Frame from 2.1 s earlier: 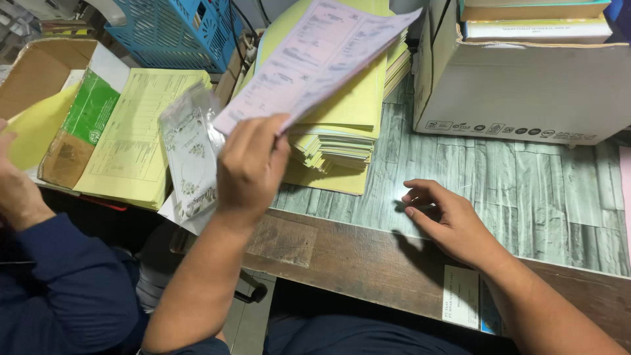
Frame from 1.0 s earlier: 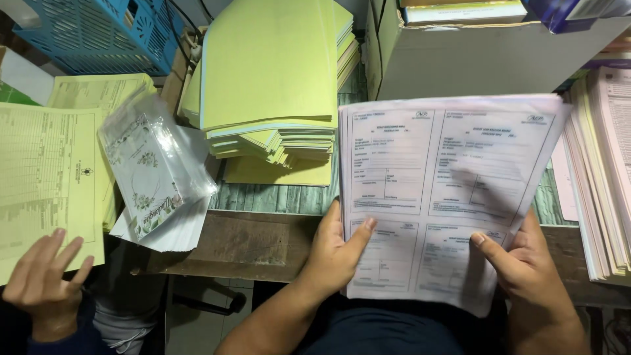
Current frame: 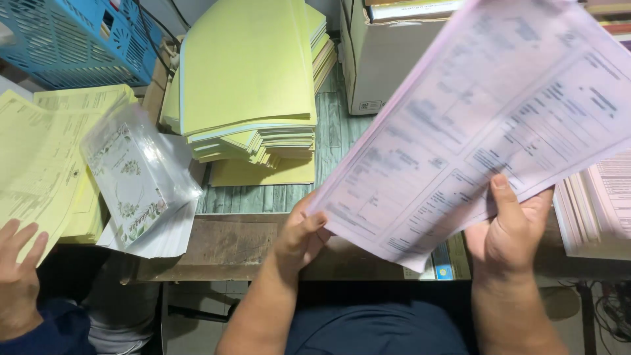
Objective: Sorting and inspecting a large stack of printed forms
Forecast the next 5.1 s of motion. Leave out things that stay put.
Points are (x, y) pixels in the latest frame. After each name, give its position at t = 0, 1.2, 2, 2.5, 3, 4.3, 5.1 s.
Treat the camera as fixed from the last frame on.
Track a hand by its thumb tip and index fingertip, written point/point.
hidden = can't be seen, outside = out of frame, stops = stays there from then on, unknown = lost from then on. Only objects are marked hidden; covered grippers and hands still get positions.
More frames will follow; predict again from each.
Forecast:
stack of pink printed forms: (473, 138) (422, 186) (417, 169) (437, 189) (410, 168) (424, 169) (446, 185)
left hand: (328, 219)/(348, 185) (331, 207)/(292, 172) (321, 193)/(296, 177) (325, 193)/(308, 167) (326, 193)/(321, 176) (324, 195)/(324, 179) (323, 204)/(322, 218)
right hand: (494, 179)/(537, 141) (501, 216)/(530, 175) (495, 204)/(522, 177) (485, 203)/(494, 197) (486, 206)/(488, 187) (483, 199)/(485, 192) (522, 211)/(520, 215)

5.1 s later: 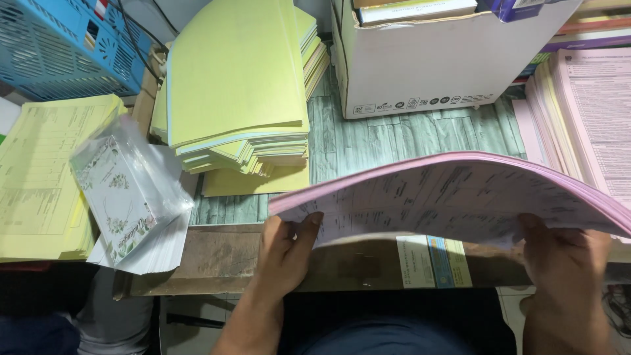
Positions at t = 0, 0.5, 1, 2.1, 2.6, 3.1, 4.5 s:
stack of pink printed forms: (444, 195) (450, 181) (435, 171) (414, 210) (417, 226) (411, 224) (419, 221)
left hand: (316, 219)/(316, 233) (326, 204)/(327, 191) (330, 197)/(333, 174) (334, 221)/(329, 184) (350, 257)/(364, 207) (334, 230)/(335, 190) (349, 232)/(363, 189)
right hand: (523, 219)/(521, 223) (514, 193)/(523, 181) (508, 199)/(525, 161) (488, 250)/(490, 220) (482, 241)/(479, 201) (474, 272)/(491, 212) (497, 226)/(488, 192)

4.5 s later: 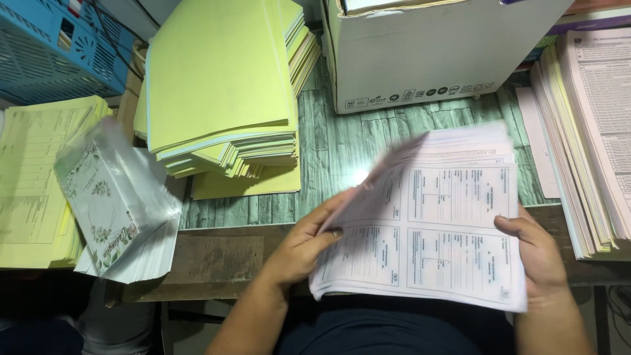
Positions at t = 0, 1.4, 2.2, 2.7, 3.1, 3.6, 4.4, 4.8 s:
stack of pink printed forms: (414, 222) (459, 181) (405, 216) (399, 238) (408, 223) (405, 215) (402, 207) (405, 209)
left hand: (339, 238)/(352, 192) (334, 197)/(325, 189) (325, 220)/(325, 197) (346, 255)/(342, 191) (347, 264)/(364, 210) (324, 232)/(320, 200) (324, 216)/(318, 194) (323, 225)/(318, 188)
right hand: (498, 224)/(489, 187) (531, 197)/(545, 182) (487, 242)/(494, 195) (476, 295)/(469, 219) (480, 256)/(486, 195) (482, 272)/(495, 199) (491, 224)/(502, 187) (483, 244)/(489, 189)

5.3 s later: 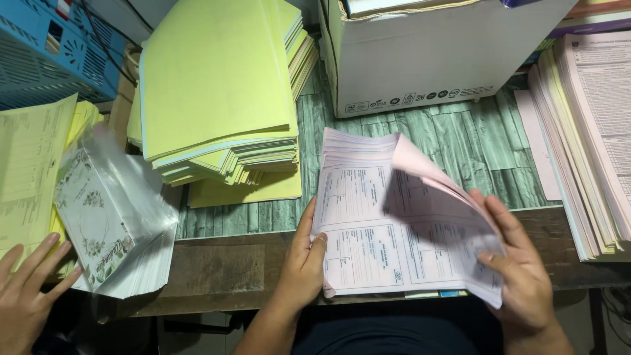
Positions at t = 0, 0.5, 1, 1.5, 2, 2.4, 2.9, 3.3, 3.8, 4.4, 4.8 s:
stack of pink printed forms: (404, 217) (408, 215) (447, 185) (444, 191) (444, 181) (417, 170) (391, 127) (514, 151) (493, 152) (477, 173) (432, 191)
left hand: (324, 235)/(317, 196) (327, 219)/(321, 190) (319, 215)/(308, 194) (325, 220)/(306, 202) (326, 209)/(319, 188) (244, 213)/(313, 174) (343, 198)/(320, 175) (379, 224)/(364, 187) (380, 210)/(365, 178) (369, 223)/(367, 219) (313, 223)/(315, 236)
right hand: (483, 253)/(490, 193) (492, 208)/(484, 191) (530, 207)/(565, 182) (522, 211)/(529, 204) (508, 210)/(512, 199) (492, 211)/(482, 199) (505, 225)/(532, 186) (513, 205)/(516, 189) (502, 196)/(507, 171) (490, 217)/(536, 177) (524, 207)/(546, 176)

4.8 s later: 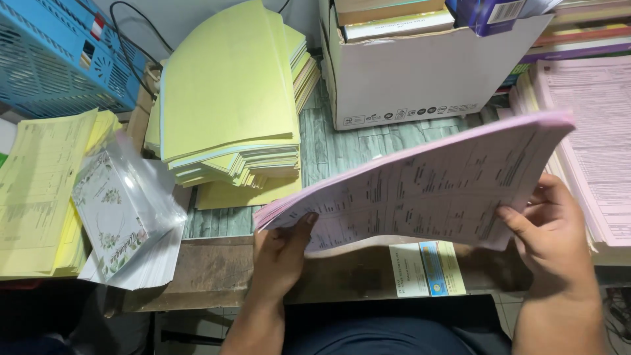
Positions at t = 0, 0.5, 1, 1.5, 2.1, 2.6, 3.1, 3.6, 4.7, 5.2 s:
stack of pink printed forms: (419, 192) (430, 196) (431, 200) (418, 198) (423, 182) (403, 201) (378, 170) (384, 143) (441, 164) (426, 153)
left hand: (311, 219)/(313, 232) (322, 217)/(318, 211) (321, 222)/(302, 207) (310, 214)/(303, 205) (318, 211)/(312, 195) (298, 217)/(303, 190) (328, 204)/(307, 181) (322, 194)/(329, 204) (350, 209)/(344, 195) (344, 218)/(350, 206)
right hand: (504, 209)/(522, 181) (496, 212)/(501, 205) (505, 223)/(504, 213) (545, 209)/(561, 193) (484, 209)/(488, 201) (496, 214)/(498, 197) (440, 236)/(442, 213) (458, 222)/(468, 198) (443, 211)/(444, 191) (442, 220)/(447, 194)

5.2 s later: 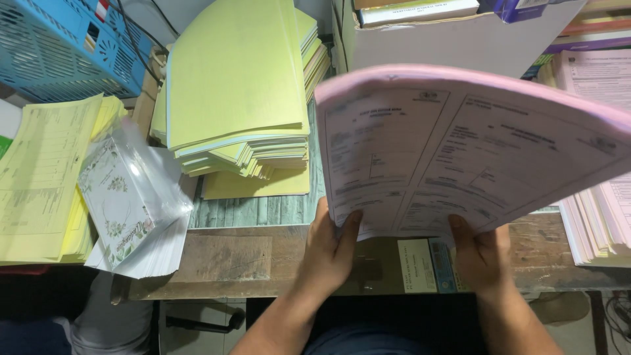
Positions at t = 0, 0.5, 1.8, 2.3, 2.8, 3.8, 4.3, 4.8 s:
stack of pink printed forms: (444, 148) (404, 186) (388, 210) (392, 213) (397, 225) (452, 142) (475, 152) (423, 222)
left hand: (356, 213)/(362, 200) (363, 244)/(358, 209) (352, 250)/(350, 219) (350, 250)/(350, 219) (353, 246)/(352, 220) (361, 213)/(343, 182) (360, 229)/(348, 209) (310, 222)/(305, 211)
right hand: (456, 218)/(463, 191) (453, 244)/(446, 204) (486, 290)/(473, 310) (473, 310)/(459, 322) (439, 251)/(433, 218) (479, 198)/(500, 180) (475, 213)/(500, 171) (509, 259)/(521, 212)

